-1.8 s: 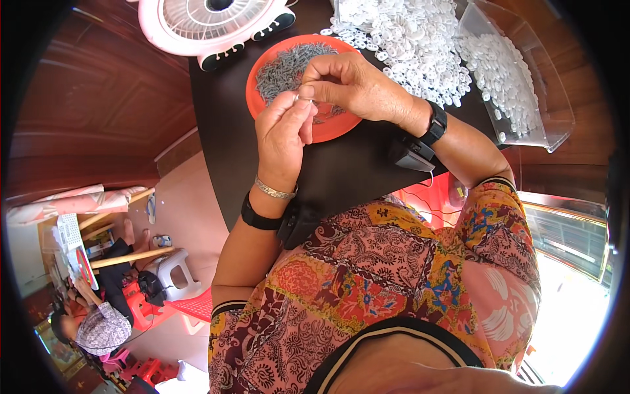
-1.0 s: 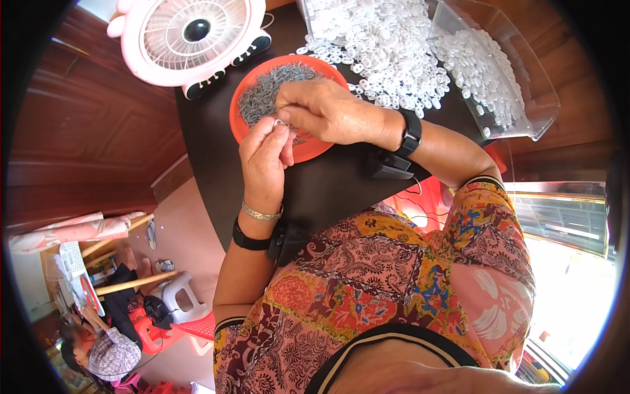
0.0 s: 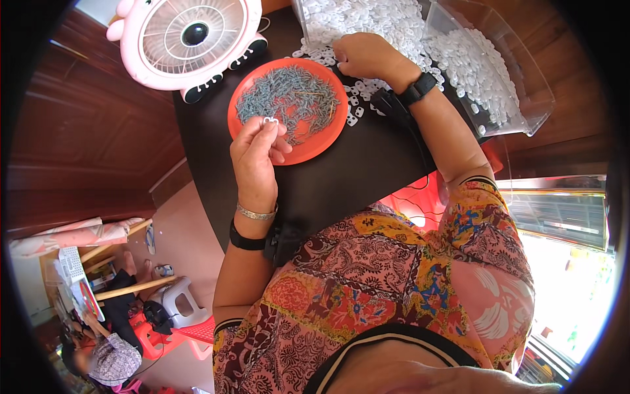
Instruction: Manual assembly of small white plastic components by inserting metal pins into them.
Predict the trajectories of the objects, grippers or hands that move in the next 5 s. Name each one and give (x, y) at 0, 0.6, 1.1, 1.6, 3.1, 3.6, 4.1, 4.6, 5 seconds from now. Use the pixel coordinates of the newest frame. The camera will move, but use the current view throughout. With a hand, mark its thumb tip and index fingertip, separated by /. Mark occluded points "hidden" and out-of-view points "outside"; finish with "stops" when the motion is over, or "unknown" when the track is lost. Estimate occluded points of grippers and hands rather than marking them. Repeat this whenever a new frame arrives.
small white plastic base piece: (271, 120) (273, 120) (260, 118) (270, 121) (271, 123) (270, 124) (277, 132) (270, 121) (268, 123)
white oval plastic cover piece: hidden (284, 95) (279, 115) (276, 106) (272, 117) (270, 118) (276, 129) (270, 119) (268, 121)
left hand: (269, 123)/(280, 128) (270, 122)/(287, 128) (256, 122)/(273, 124) (267, 123)/(279, 134) (269, 126)/(280, 137) (268, 127)/(278, 138) (262, 121)/(276, 131) (258, 119)/(270, 125) (256, 121)/(270, 129)
right hand: (345, 61)/(347, 59) (290, 94)/(275, 89) (284, 116)/(280, 111) (285, 104)/(278, 102) (281, 120)/(275, 117) (279, 119)/(269, 118) (278, 121)/(272, 122) (274, 140)/(286, 140) (275, 142)/(290, 143)

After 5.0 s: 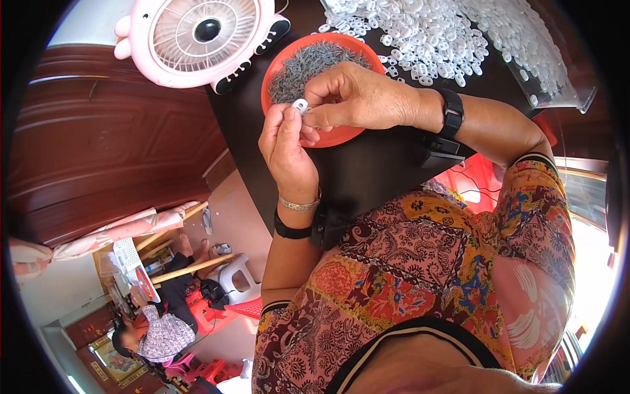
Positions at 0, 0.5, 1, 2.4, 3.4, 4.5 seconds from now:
small white plastic base piece: (300, 106) (310, 109) (311, 112) (307, 113) (309, 116) hidden
white oval plastic cover piece: (300, 104) (308, 105) (311, 111) (307, 112) (309, 114) hidden
left hand: (287, 107)/(304, 112) (291, 107)/(308, 116) (293, 108)/(309, 126) (287, 109)/(305, 126) (287, 112)/(307, 121) (288, 108)/(307, 120)
right hand: (310, 126)/(326, 124) (311, 130)/(306, 107) (317, 133)/(309, 112) (315, 134)/(299, 114) (316, 133)/(299, 115) (387, 37)/(382, 28)

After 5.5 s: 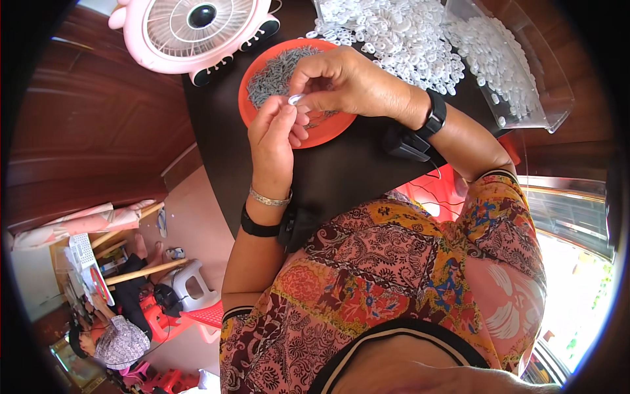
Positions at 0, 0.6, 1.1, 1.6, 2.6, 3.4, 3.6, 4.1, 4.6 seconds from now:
white oval plastic cover piece: (295, 99) (294, 105) (292, 111) (258, 103) (270, 103) (286, 102) (288, 108) stops
left hand: (288, 105)/(300, 107) (281, 101)/(295, 115) (280, 102)/(295, 116) (249, 102)/(264, 104) (263, 104)/(277, 108) (280, 103)/(292, 109) (278, 102)/(295, 110) (272, 102)/(285, 107) (269, 103)/(286, 110)
right hand: (303, 110)/(302, 101) (302, 118)/(297, 107) (298, 131)/(300, 109) (311, 87)/(304, 74) (312, 88)/(313, 86) (300, 110)/(295, 99) (301, 110)/(296, 101) (298, 119)/(289, 103) (298, 125)/(287, 107)

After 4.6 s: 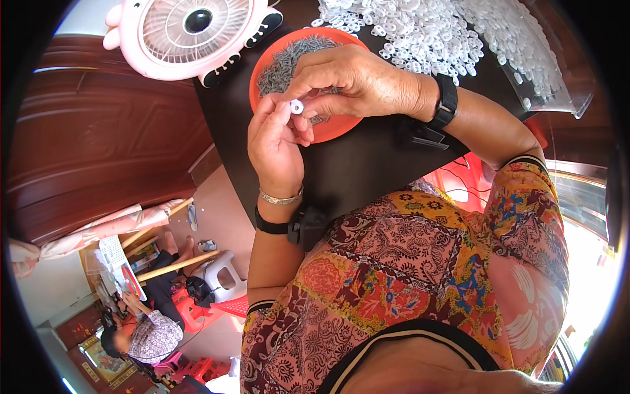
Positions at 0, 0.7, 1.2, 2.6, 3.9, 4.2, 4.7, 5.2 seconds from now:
white oval plastic cover piece: (296, 106) (318, 70) (318, 70) hidden hidden hidden hidden hidden
small white plastic base piece: hidden hidden hidden (293, 95) (280, 101) (281, 101) (311, 103) (304, 101)
left hand: (278, 100)/(297, 105) (259, 104)/(275, 105) (261, 104)/(276, 105) (290, 99)/(301, 105) (276, 104)/(285, 106) (277, 104)/(288, 107) (311, 104)/(315, 111) (305, 104)/(310, 110)
right hand: (311, 120)/(296, 103) (371, 22)/(373, 19) (379, 51)/(375, 43) (307, 101)/(299, 95) (331, 93)/(328, 84) (318, 82)/(317, 76) (309, 79)/(302, 74) (304, 88)/(300, 85)

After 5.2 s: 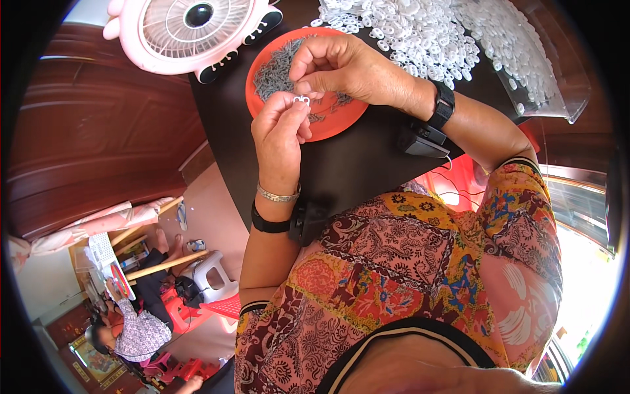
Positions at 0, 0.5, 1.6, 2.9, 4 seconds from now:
white oval plastic cover piece: hidden hidden (303, 75) (297, 77) (293, 87)
left hand: (302, 102)/(306, 108) (302, 102)/(309, 108) (288, 99)/(297, 109) (295, 101)/(302, 110) (296, 104)/(303, 115)
right hand: (301, 86)/(298, 83) (300, 93)/(298, 89) (311, 79)/(301, 74) (303, 72)/(298, 72) (303, 84)/(295, 82)

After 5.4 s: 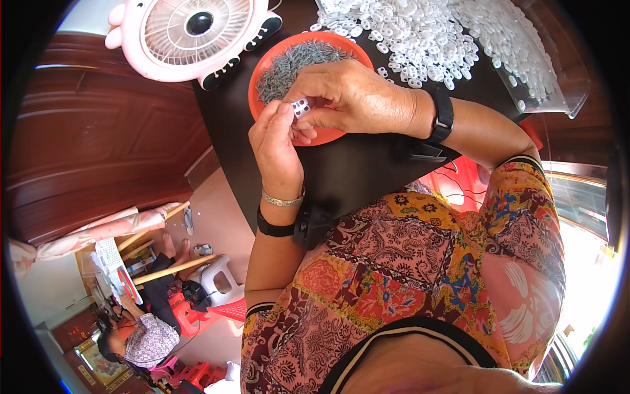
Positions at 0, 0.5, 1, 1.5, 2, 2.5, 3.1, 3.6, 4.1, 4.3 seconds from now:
white oval plastic cover piece: (299, 106) (303, 108) (297, 81) hidden hidden hidden hidden hidden hidden hidden
small white plastic base piece: (301, 109) (303, 109) (297, 82) hidden hidden hidden hidden hidden hidden hidden
small white plastic base piece: hidden hidden hidden hidden hidden (357, 61) (284, 101) (279, 100) stops
left hand: (282, 103)/(302, 112) (286, 107)/(304, 121) (276, 110)/(298, 116) (273, 107)/(296, 116) (274, 104)/(298, 118) (295, 101)/(315, 109) (272, 100)/(291, 101) (273, 103)/(286, 106) stops
right hand: (307, 125)/(297, 105) (306, 126)/(298, 112) (310, 99)/(298, 81) unknown

